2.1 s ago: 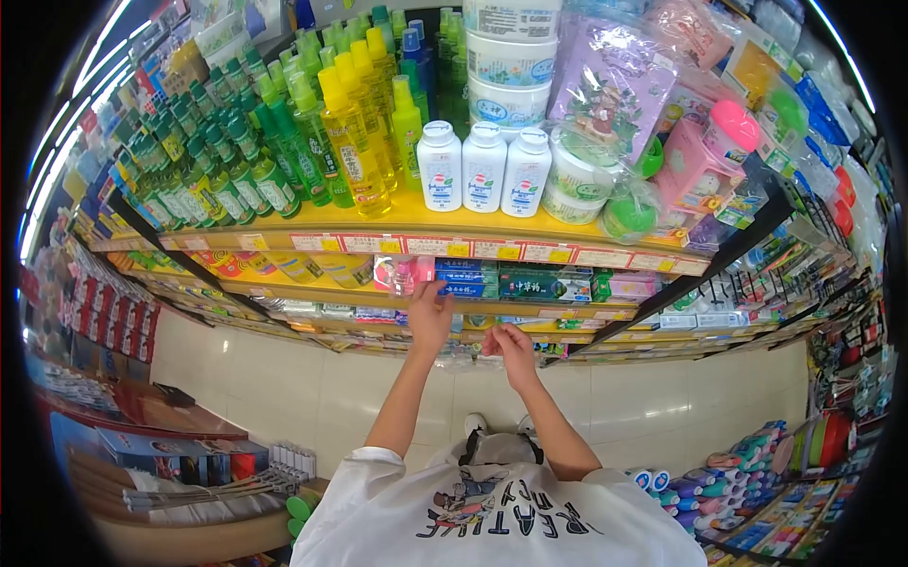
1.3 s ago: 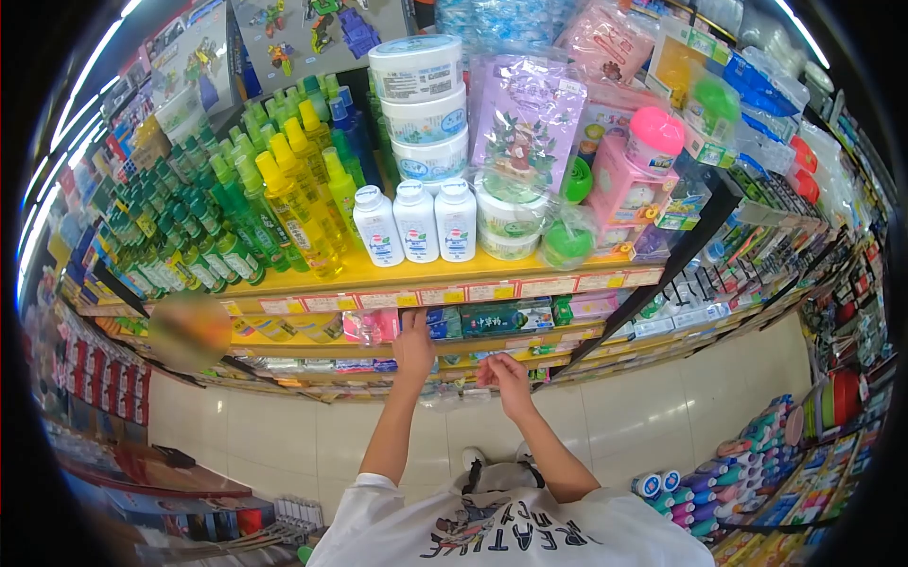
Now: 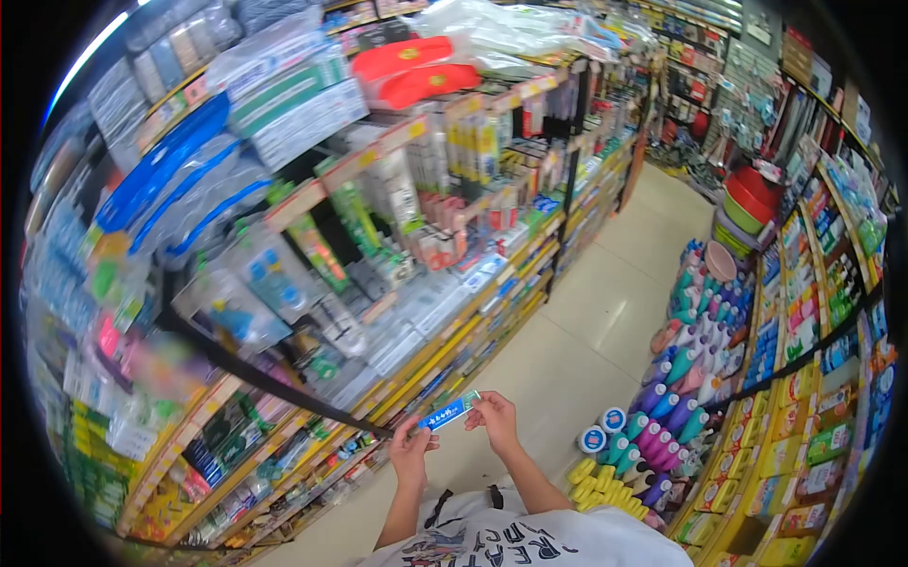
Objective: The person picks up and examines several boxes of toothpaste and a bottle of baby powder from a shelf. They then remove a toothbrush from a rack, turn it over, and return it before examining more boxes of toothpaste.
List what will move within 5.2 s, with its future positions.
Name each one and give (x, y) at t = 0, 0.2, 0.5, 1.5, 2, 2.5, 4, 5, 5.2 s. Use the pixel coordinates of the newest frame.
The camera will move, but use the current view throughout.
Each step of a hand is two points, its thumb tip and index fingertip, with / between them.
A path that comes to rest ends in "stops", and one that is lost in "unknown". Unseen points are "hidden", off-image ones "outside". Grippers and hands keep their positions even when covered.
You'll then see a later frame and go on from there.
small blue toothpaste box: (448, 412) (497, 384) (538, 329) (565, 207) (552, 200) hidden (551, 203) stops
white and yellow toothpaste box: hidden hidden hidden (581, 175) (581, 175) (576, 191) (588, 178) (489, 367) (447, 404)
left hand: (426, 430)/(416, 417) (475, 403)/(465, 388) (518, 349)/(509, 336) (562, 218)/(554, 211) (549, 208)/(544, 207) (567, 203)/(567, 201) (574, 189)/(566, 189) (504, 409)/(487, 415) (463, 452)/(450, 453)
right hand: (475, 400)/(472, 399) (524, 375)/(520, 378) (563, 322)/(557, 324) (576, 202)/(575, 206) (597, 179)/(593, 181) (579, 179)/(580, 182) (605, 168)/(601, 166) (496, 323)/(483, 317) (455, 360)/(443, 355)

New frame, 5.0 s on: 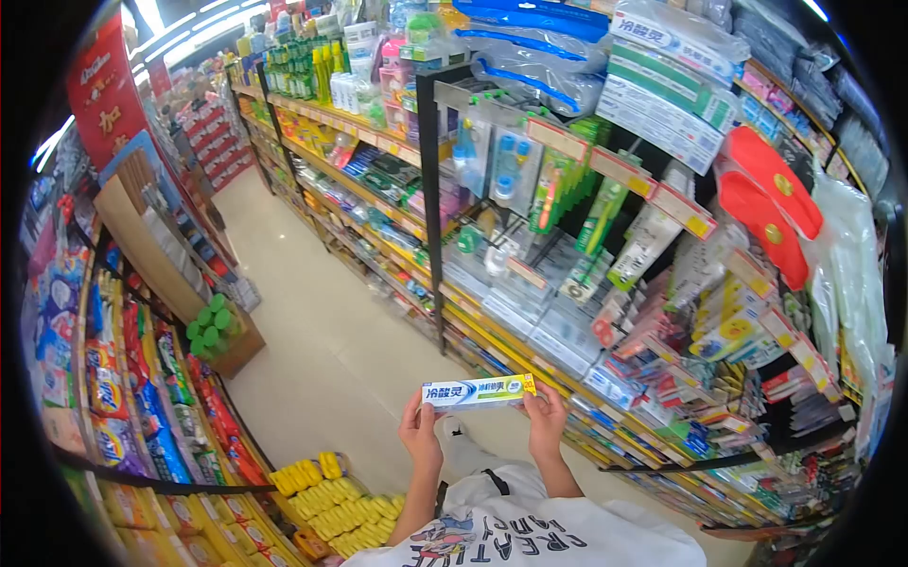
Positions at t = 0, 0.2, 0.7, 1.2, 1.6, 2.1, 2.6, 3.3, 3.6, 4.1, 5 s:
white and yellow toothpaste box: (478, 391) (437, 353) (375, 286) (355, 211) (378, 169) hidden hidden hidden hidden hidden hidden
purple and green box: hidden hidden hidden hidden hidden hidden hidden (366, 212) (391, 264) (511, 429) (673, 514)
left hand: (429, 405)/(424, 390) (386, 366)/(386, 356) (333, 293)/(333, 287) (323, 210)/(322, 205) (349, 163)/(348, 157) (368, 154)/(370, 151) (410, 177)/(415, 169) (343, 213)/(348, 202) (363, 256)/(371, 247) (466, 406)/(474, 399) (658, 492)/(662, 488)
right hand: (526, 395)/(534, 381) (482, 356)/(489, 345) (412, 283)/(417, 279) (380, 207)/(391, 205) (398, 174)/(405, 175) (414, 164)/(424, 162) (424, 175)/(437, 176) (374, 227)/(391, 218) (398, 284)/(420, 276) (523, 458)/(544, 457) (672, 538)/(678, 536)

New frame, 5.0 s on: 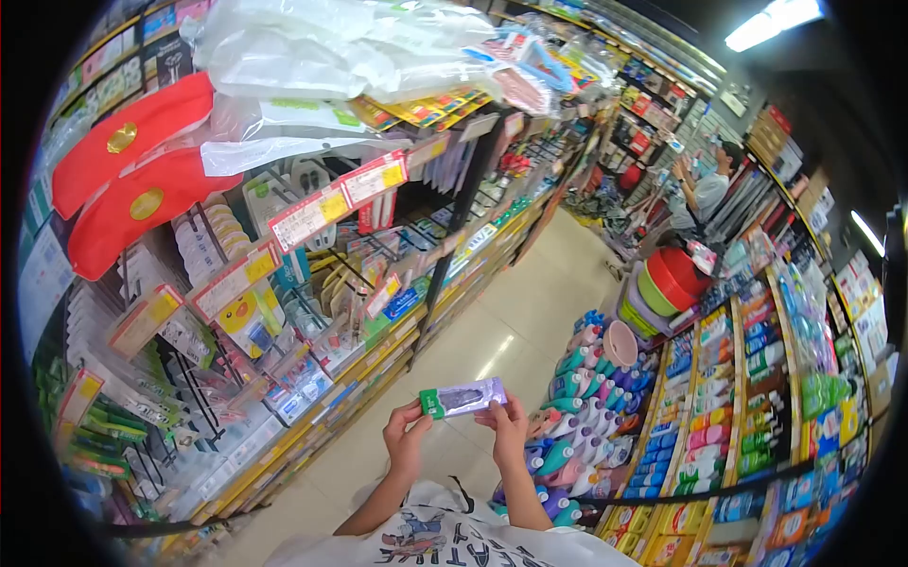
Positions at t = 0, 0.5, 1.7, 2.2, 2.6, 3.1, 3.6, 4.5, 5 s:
purple and green box: (463, 398) (445, 339) (461, 262) (465, 259) hidden hidden hidden hidden hidden
left hand: (426, 418)/(422, 410) (419, 360)/(414, 356) (463, 306)/(462, 304) (457, 314)/(457, 312) (458, 320)/(458, 321) (469, 319)/(470, 317) (466, 319)/(468, 316) (468, 333)/(469, 329) (464, 330)/(465, 327)
right hand: (495, 402)/(496, 389) (471, 336)/(470, 327) (472, 249)/(473, 246) (479, 235)/(478, 246) (479, 239)/(479, 248) (484, 233)/(483, 242) (488, 235)/(490, 243) (482, 236)/(481, 242) (476, 245)/(476, 249)

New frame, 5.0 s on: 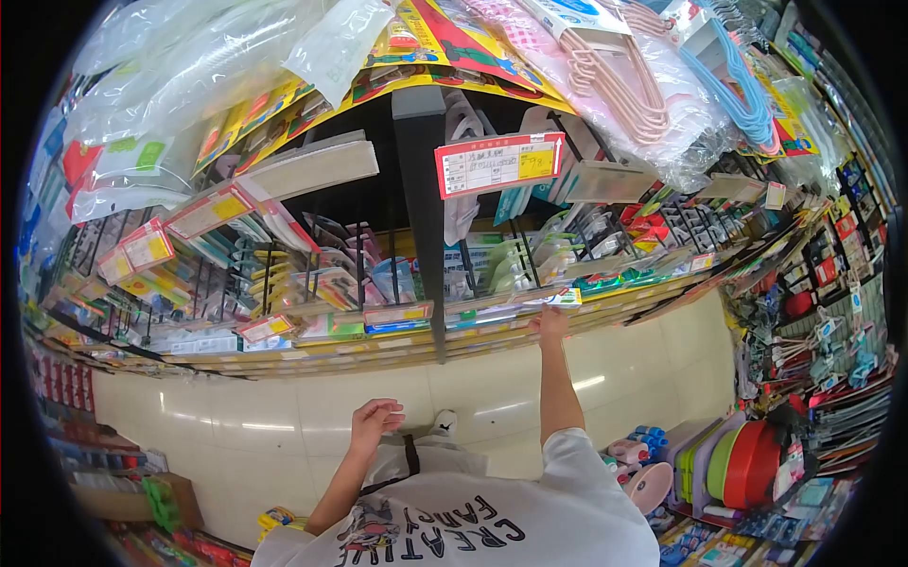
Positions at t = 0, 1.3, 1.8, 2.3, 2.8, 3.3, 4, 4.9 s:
purple and green box: hidden (483, 386) (261, 412) (159, 444) (109, 420) (88, 364) hidden hidden
left hand: (386, 406)/(395, 403) (397, 420)/(398, 406) (252, 438)/(229, 415) (163, 468)/(152, 459) (110, 440)/(105, 436) (88, 377)/(87, 373) (93, 315)/(93, 309) (80, 356)/(75, 347)
right hand: (539, 303)/(541, 307) (513, 385)/(515, 391) (284, 410)/(293, 387) (165, 434)/(165, 417) (114, 411)/(114, 397) (90, 365)/(91, 353) (109, 302)/(114, 296) (84, 342)/(87, 332)

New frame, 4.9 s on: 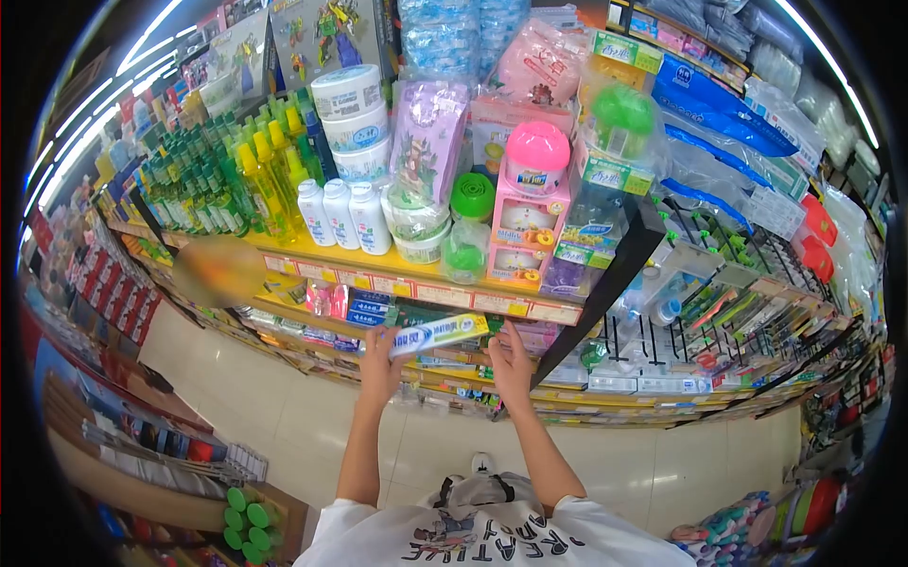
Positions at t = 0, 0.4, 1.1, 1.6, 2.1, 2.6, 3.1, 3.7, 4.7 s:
white and yellow toothpaste box: (438, 333) (488, 415) (681, 482) (745, 484) (779, 448) (791, 425) (787, 391) (780, 385) (778, 380)
left hand: (406, 355)/(397, 332) (456, 438)/(438, 409) (658, 493)/(658, 472) (734, 488)/(736, 472) (765, 446)/(767, 432) (781, 424)/(781, 410) (783, 399)/(777, 388) (782, 387)/(771, 381) (757, 389)/(753, 388)
right hand: (494, 341)/(502, 326) (544, 417)/(542, 408) (706, 494)/(703, 488) (758, 498)/(756, 493) (790, 464)/(788, 461) (800, 440)/(796, 438) (797, 396)/(793, 394) (788, 381)/(785, 379) (778, 408)/(776, 405)

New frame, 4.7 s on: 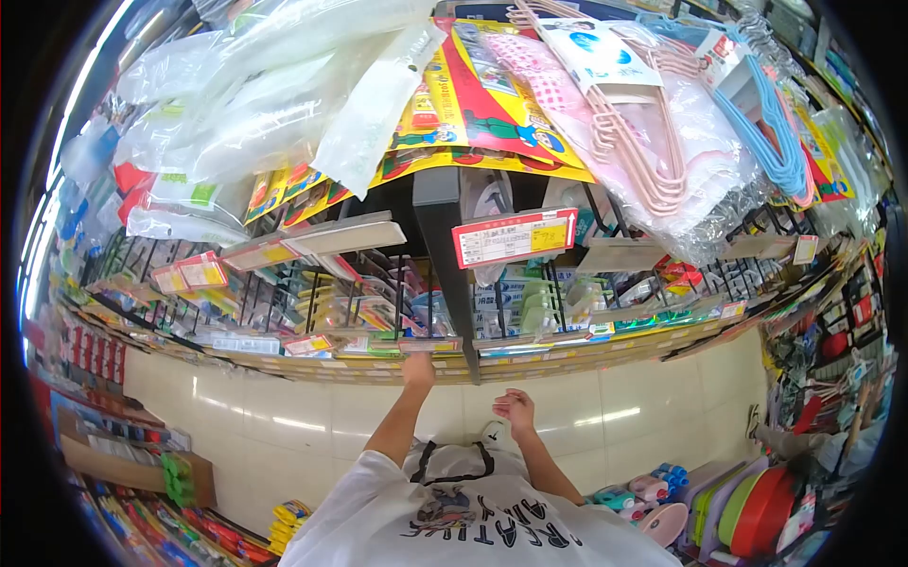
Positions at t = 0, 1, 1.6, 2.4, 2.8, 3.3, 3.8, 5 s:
small blue toothpaste box: hidden (248, 437) (170, 432) (128, 346) (130, 319) (132, 321) (132, 321) hidden
left hand: (431, 360)/(424, 358) (238, 454)/(229, 445) (169, 449)/(163, 443) (120, 348)/(121, 347) (127, 323)/(127, 321) (121, 329)/(120, 322) (140, 367)/(141, 364) (136, 381)/(137, 377)
right hand: (508, 396)/(509, 390) (258, 426)/(261, 428) (172, 420)/(174, 420) (129, 347)/(132, 347) (128, 323)/(131, 318) (169, 348)/(172, 342) (176, 340)/(178, 334) (152, 387)/(157, 382)

